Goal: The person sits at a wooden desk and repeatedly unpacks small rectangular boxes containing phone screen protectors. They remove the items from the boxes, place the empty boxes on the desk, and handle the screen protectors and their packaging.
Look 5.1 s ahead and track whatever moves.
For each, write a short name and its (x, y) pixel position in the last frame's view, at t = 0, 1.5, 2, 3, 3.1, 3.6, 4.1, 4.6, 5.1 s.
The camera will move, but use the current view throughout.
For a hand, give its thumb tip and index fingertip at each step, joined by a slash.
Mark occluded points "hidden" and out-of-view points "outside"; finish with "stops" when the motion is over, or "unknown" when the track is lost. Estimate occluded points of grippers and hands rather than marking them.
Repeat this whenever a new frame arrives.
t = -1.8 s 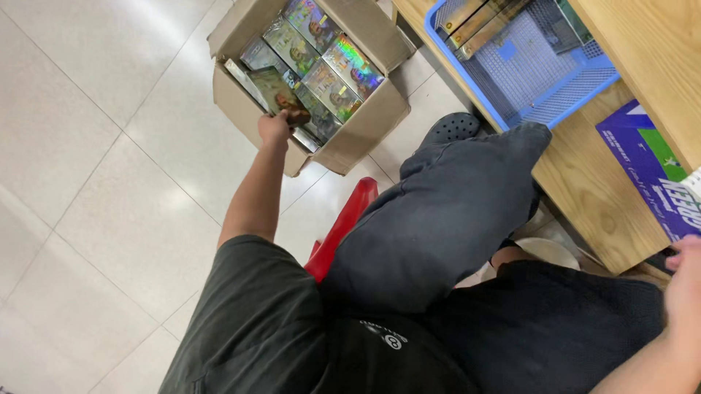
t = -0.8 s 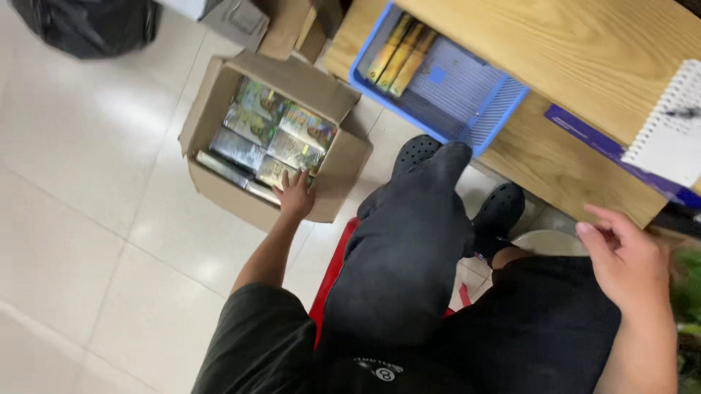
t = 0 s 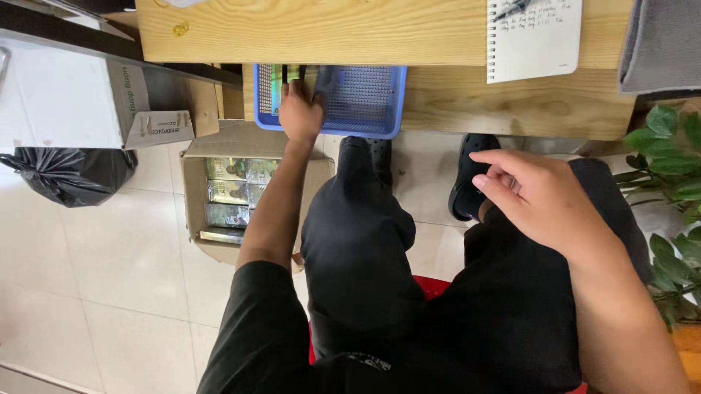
holographic screen protector box: (310, 80) (429, 124) (392, 133) (408, 166) (414, 173) (424, 202) (419, 227) (425, 286) (387, 240)
gray cleaning cloth: (663, 44) (663, 44) (663, 44) (572, 166) (557, 191) outside outside (417, 381) outside
left hand: (317, 98)/(300, 86) (393, 132)/(389, 104) (425, 163)/(371, 106) (375, 143)/(431, 133) (384, 146)/(442, 140) (380, 207)/(436, 214) (382, 235)/(437, 242) (403, 252)/(436, 259) (366, 233)/(371, 199)
right hand: (481, 184)/(474, 162) (449, 163)/(466, 122) (408, 186)/(428, 150) (614, 159)/(615, 152) (596, 189)/(592, 164) (383, 302)/(393, 259) (377, 333)/(388, 285) (453, 257)/(443, 208) (380, 358)/(371, 317)

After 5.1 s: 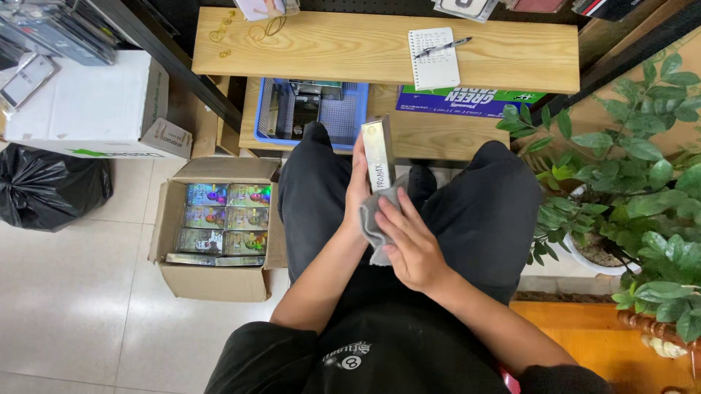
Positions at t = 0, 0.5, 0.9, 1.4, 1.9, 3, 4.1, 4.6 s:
holographic screen protector box: (379, 164) (412, 228) (376, 155) (410, 203) (381, 182) (363, 190) (338, 179) (345, 176)
gray cleaning cloth: (383, 222) (400, 160) (385, 208) (441, 150) (415, 213) (376, 245) (384, 210) (405, 204)
left hand: (361, 155)/(361, 131) (398, 179)/(402, 148) (346, 155)/(395, 144) (402, 193)/(408, 164) (368, 171)/(348, 135) (328, 201)/(360, 140) (309, 164)/(350, 156) (309, 160)/(335, 143)
right hand: (385, 246)/(374, 215) (411, 173)/(403, 139) (384, 244)/(373, 209) (451, 149)/(445, 118) (427, 224)/(432, 187) (372, 297)/(365, 248) (378, 238)/(375, 206) (408, 237)/(405, 207)

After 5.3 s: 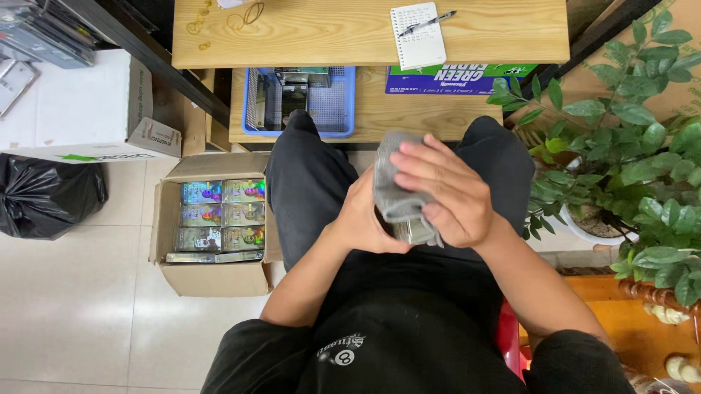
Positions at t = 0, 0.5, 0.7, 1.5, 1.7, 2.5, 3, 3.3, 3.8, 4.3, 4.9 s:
holographic screen protector box: (405, 222) (373, 153) (376, 146) (385, 146) (384, 150) (394, 168) (395, 167) (376, 159) (333, 124) (323, 85) (303, 100)
gray cleaning cloth: (401, 181) (442, 208) (477, 122) (497, 32) stops
stack of white protector sleeves: hidden hidden hidden hidden hidden hidden (393, 170) (394, 164) (395, 156) (396, 149) (394, 144)
left hand: (414, 240)/(398, 167) (392, 185)/(363, 120) (402, 178)/(360, 116) (405, 171)/(371, 122) (408, 168)/(379, 125) (411, 197)/(393, 161) (409, 190)/(383, 141) (386, 175)/(393, 122) (401, 147)/(415, 130) (400, 127)/(416, 113) (318, 146)/(379, 99)
right hand: (424, 212)/(391, 186) (474, 201)/(424, 195) (515, 96)/(487, 96) (409, 144)/(406, 120) (396, 157)/(392, 134) (421, 166)/(415, 151) (417, 188)/(410, 156) (413, 185)/(414, 146) (392, 143)/(383, 131) (399, 148)/(390, 136) (395, 150)/(406, 133)

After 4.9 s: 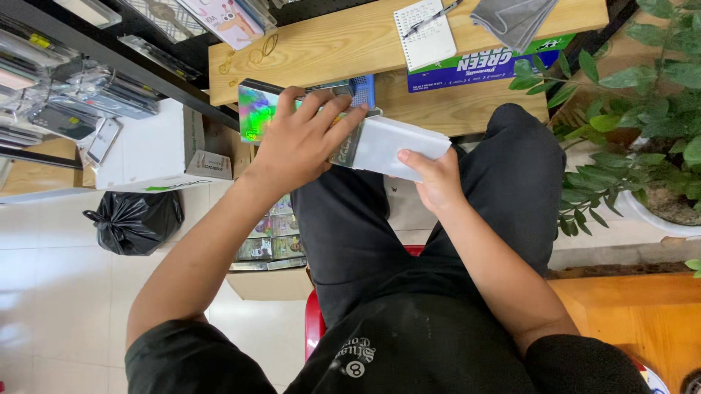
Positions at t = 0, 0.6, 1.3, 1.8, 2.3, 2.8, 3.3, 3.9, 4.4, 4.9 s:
holographic screen protector box: (294, 123) (281, 122) (318, 110) (329, 127) (314, 132) (317, 137) (305, 90) (307, 54) stops
stack of white protector sleeves: (396, 148) (405, 151) (395, 170) (338, 199) (342, 205) (353, 201) (421, 157) (416, 158) (427, 121) (443, 110)
white protector sleeve: hidden hidden hidden hidden hidden hidden (400, 114) (408, 142) (438, 167) (414, 157)
left hand: (321, 160)/(363, 111) (325, 138)/(310, 115) (358, 133)/(325, 99) (375, 147)/(333, 134) (359, 165)/(326, 154) (356, 162)/(345, 163) (335, 93)/(297, 56) (343, 48)/(332, 23) (423, 152)/(434, 137) (411, 135)/(423, 133)
right hand: (397, 154)/(408, 136) (413, 172)/(424, 152) (421, 171)/(421, 147) (363, 209)/(355, 195) (364, 214)/(357, 197) (370, 214)/(367, 194) (434, 173)/(436, 152) (433, 163)/(427, 147) (455, 118)/(450, 106) (466, 106)/(458, 90)

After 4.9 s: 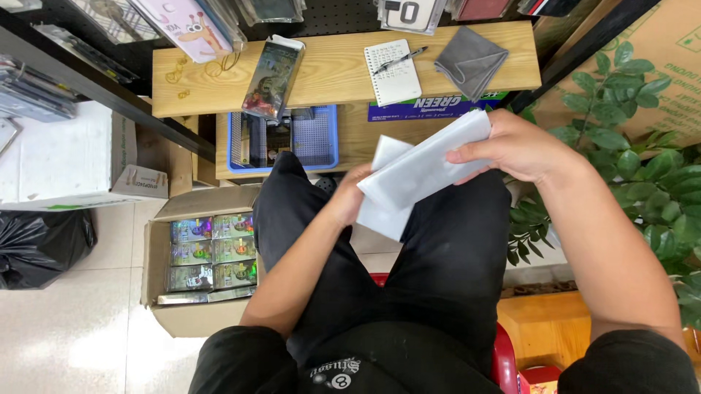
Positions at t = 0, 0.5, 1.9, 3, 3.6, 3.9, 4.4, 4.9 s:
stack of white protector sleeves: (425, 160) (368, 162) (356, 98) (366, 77) (361, 72) (346, 69) (327, 68) (324, 60)
white protector sleeve: (386, 197) (344, 168) hidden hidden hidden hidden hidden hidden
left hand: (384, 176)/(394, 174) (375, 175)/(370, 155) (347, 104)/(361, 93) (349, 99)/(347, 91) (353, 93)/(343, 80) (373, 99)/(326, 78) (359, 90)/(306, 75) (360, 87)/(308, 82)
right hand: (448, 160)/(438, 142) (374, 156)/(392, 117) (370, 110)/(377, 106) (396, 95)/(393, 98) (384, 103)/(381, 99) (366, 114)/(369, 105) (413, 98)/(376, 87) (351, 132)/(360, 104)

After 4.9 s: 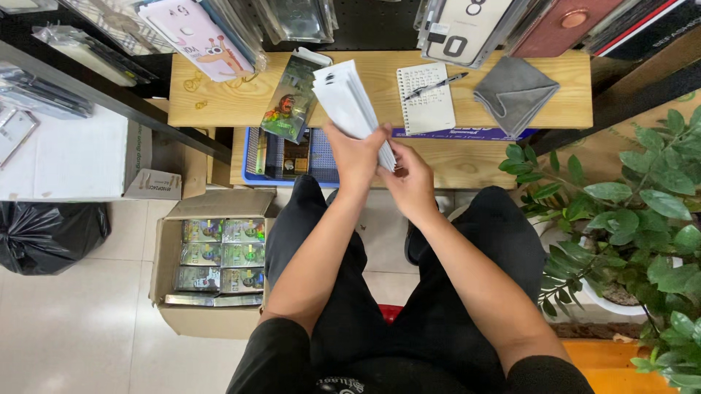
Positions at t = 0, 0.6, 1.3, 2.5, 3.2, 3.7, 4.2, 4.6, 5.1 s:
stack of white protector sleeves: (353, 112) (370, 109) (358, 91) stops
white protector sleeve: hidden (379, 108) (358, 143) (416, 208) (416, 240) (389, 202) (367, 186) (374, 184) (354, 184)
black screen protector with gorilla print: hidden hidden hidden (437, 156) (439, 176) (408, 192) (390, 174) (394, 179) (367, 158)
left hand: (389, 126)/(332, 111) (354, 131)/(355, 133) (326, 115)/(385, 101) (390, 170)/(432, 180) (407, 169)/(465, 191) (379, 157)/(433, 183) (357, 140)/(416, 156) (370, 153)/(415, 159) (334, 131)/(387, 134)
right hand: (374, 169)/(386, 139) (392, 131)/(390, 131) (378, 177)/(369, 188) (478, 162)/(421, 127) (495, 127)/(461, 104) (464, 131)/(438, 117) (458, 131)/(454, 144) (407, 186)/(411, 126) (376, 227)/(360, 178)

